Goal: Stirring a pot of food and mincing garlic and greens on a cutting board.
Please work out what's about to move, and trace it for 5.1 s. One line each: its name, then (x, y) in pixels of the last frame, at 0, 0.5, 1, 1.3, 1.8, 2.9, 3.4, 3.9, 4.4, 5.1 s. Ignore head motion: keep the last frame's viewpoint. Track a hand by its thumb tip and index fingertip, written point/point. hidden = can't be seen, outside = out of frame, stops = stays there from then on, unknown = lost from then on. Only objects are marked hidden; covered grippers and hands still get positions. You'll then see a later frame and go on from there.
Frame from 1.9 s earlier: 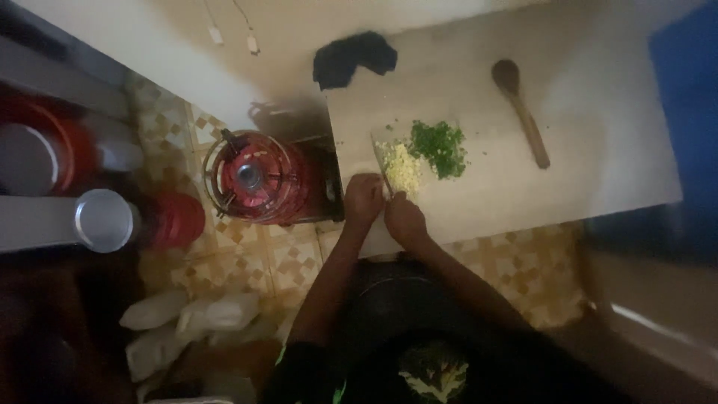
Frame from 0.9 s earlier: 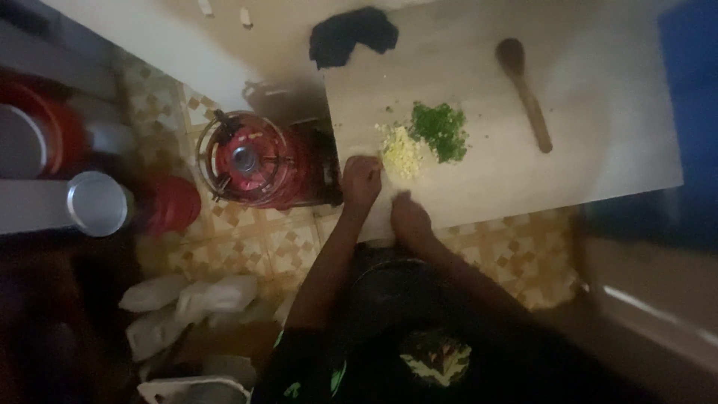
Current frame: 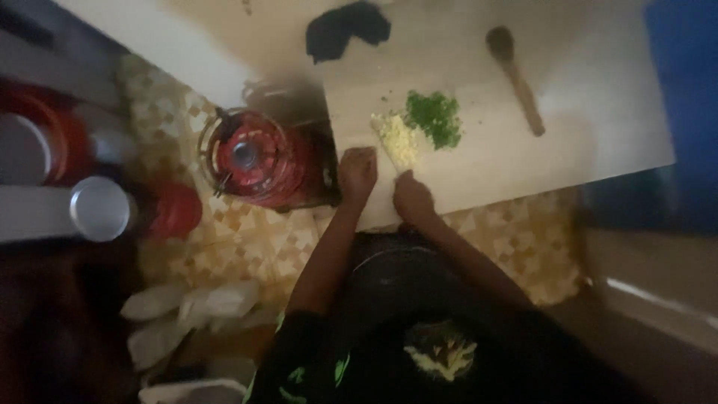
kitchen knife: (390, 155) (388, 162) (390, 171) (391, 152) (382, 158) (390, 170) (378, 162) (375, 162) (380, 169) (390, 160)
left hand: (377, 154)/(376, 158) (379, 154)/(378, 157) (378, 154)/(376, 153) (377, 159)/(377, 155) (374, 154)/(377, 156) (373, 154)/(373, 155) (370, 152)/(371, 157) (369, 153)/(369, 157) (368, 148)/(368, 154) (372, 158)/(358, 143)
right hand: (402, 188)/(409, 176) (397, 198)/(411, 182) (395, 208)/(409, 186) (398, 184)/(406, 169) (392, 184)/(399, 188) (400, 202)/(415, 187) (389, 188)/(398, 191) (381, 192)/(389, 185) (390, 202)/(395, 187) (393, 187)/(403, 186)

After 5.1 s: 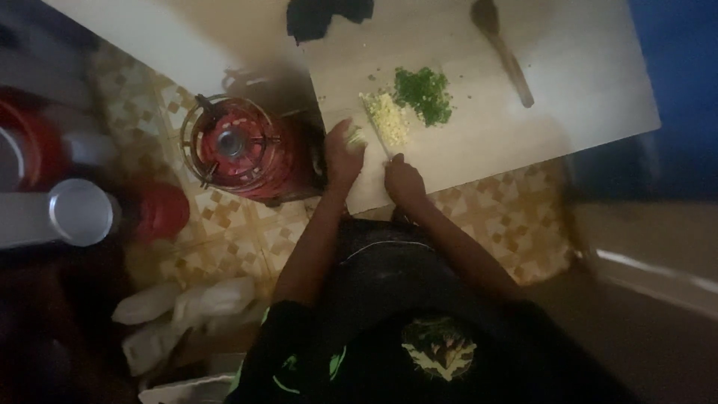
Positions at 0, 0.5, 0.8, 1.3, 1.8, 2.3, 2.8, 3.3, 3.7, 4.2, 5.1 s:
kitchen knife: (381, 140) (373, 142) (374, 141) (382, 134) (387, 136) (389, 146) (373, 157) (376, 153) (374, 154) (372, 153) (360, 139)
left hand: (363, 140)/(348, 124) (351, 143)/(349, 140) (351, 139)/(353, 135) (361, 143)/(349, 134) (357, 141)/(349, 134) (351, 140)/(350, 138) (349, 143)/(352, 141) (355, 142)/(355, 136) (357, 142)/(358, 135) (357, 140)/(357, 139) (354, 136)/(355, 138)
right hand: (387, 168)/(397, 167) (384, 164)/(392, 169) (385, 162)/(393, 165) (397, 145)/(404, 143) (404, 141)/(408, 132) (402, 164)/(404, 161) (380, 177)/(388, 181) (385, 174)/(390, 178) (384, 177)/(388, 179) (383, 176)/(387, 176) (370, 167)/(373, 166)

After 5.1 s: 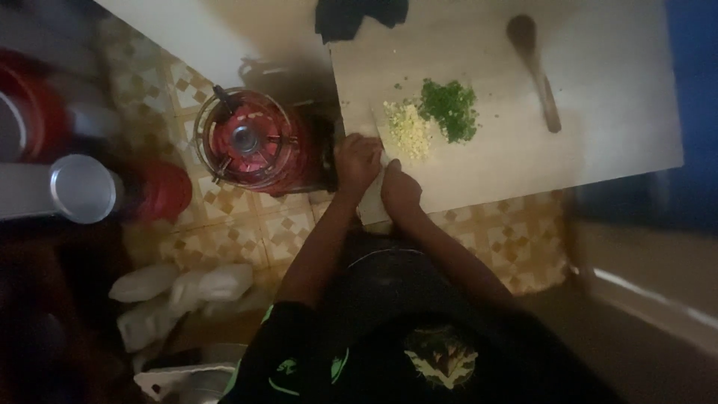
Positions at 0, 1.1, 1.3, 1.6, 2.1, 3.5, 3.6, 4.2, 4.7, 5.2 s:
kitchen knife: (384, 149) (383, 153) (381, 155) (378, 144) (383, 161) (392, 145) (394, 152) (380, 165) (381, 153) (379, 147)
right hand: (391, 179)/(394, 178) (389, 184)/(395, 186) (386, 186)/(395, 182) (384, 182)/(394, 176) (385, 198)/(402, 179) (395, 186)/(405, 171) (399, 187)/(411, 172) (385, 190)/(396, 191) (385, 181)/(393, 186) (382, 175)/(389, 180)

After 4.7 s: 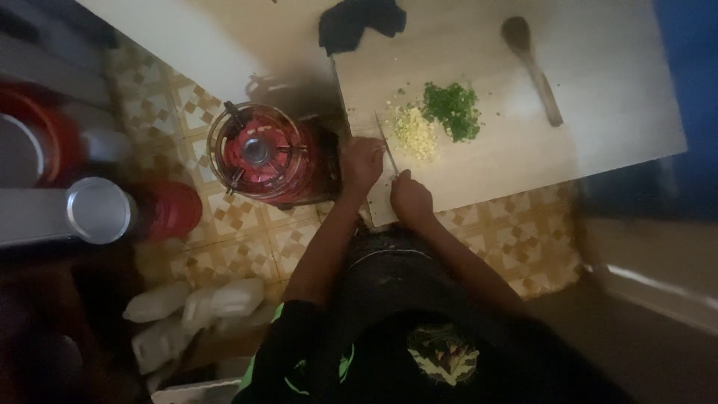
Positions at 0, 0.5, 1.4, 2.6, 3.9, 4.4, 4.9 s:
right hand: (395, 181)/(402, 187) (391, 176)/(399, 181) (388, 182)/(401, 166) (403, 184)/(411, 192) (403, 175)/(412, 185) (401, 176)/(407, 184) (405, 198)/(420, 184)

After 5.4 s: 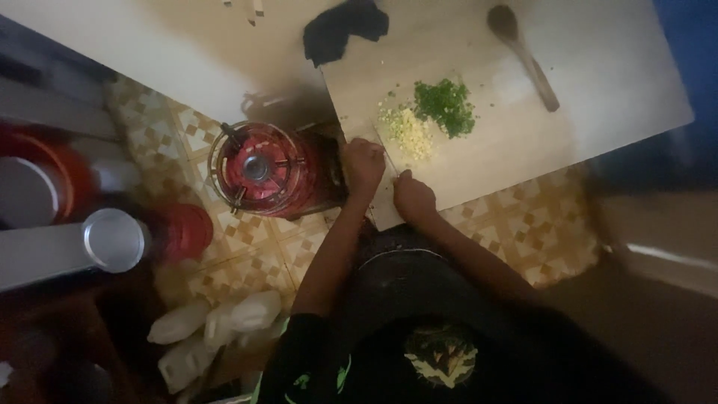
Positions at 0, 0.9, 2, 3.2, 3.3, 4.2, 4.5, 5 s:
kitchen knife: (389, 158) (402, 165) (392, 177) (388, 164) (388, 163) (386, 163) (398, 160) (385, 158)
left hand: (383, 141)/(380, 153) (367, 155)/(368, 143) (369, 149)/(369, 155) (369, 148)/(367, 159) (369, 152)/(367, 155) (374, 145)/(372, 153) stops
right hand: (397, 182)/(410, 176) (411, 197)/(422, 191) (399, 208)/(413, 195) (400, 200)/(406, 190) (395, 186)/(403, 189) (398, 195)/(409, 183) (407, 193)/(419, 181) (395, 187)/(405, 189)

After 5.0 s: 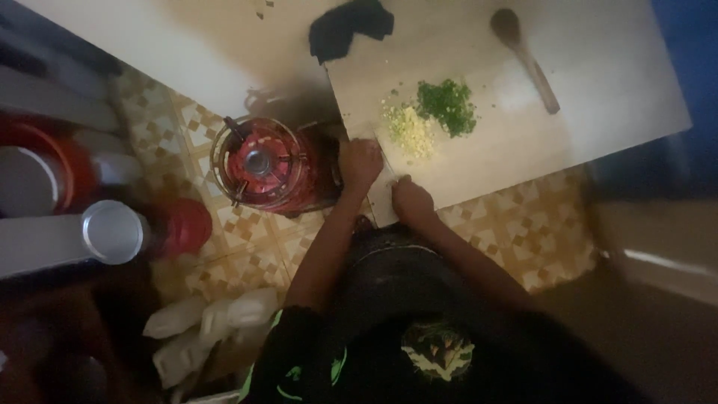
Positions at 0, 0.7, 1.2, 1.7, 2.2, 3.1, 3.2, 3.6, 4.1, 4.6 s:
kitchen knife: (386, 160) (388, 167) (397, 171) (428, 159) (497, 118) (553, 70) (557, 67) (500, 100) (483, 84) (435, 59)
left hand: (376, 145)/(376, 155) (379, 153)/(378, 157) (368, 151)/(371, 157) (377, 168)/(363, 146) (406, 160)/(387, 136) (420, 166)/(398, 148) (422, 166)/(399, 148) (424, 164)/(401, 144) (423, 167)/(401, 147) (402, 176)/(376, 164)
right hand: (396, 190)/(406, 191) (398, 194)/(406, 200) (400, 198)/(413, 198) (435, 180)/(444, 186) (504, 145)/(501, 145) (564, 102)/(563, 97) (567, 96)/(566, 93) (521, 116)/(519, 110) (496, 95)/(497, 89) (450, 59)/(446, 53)

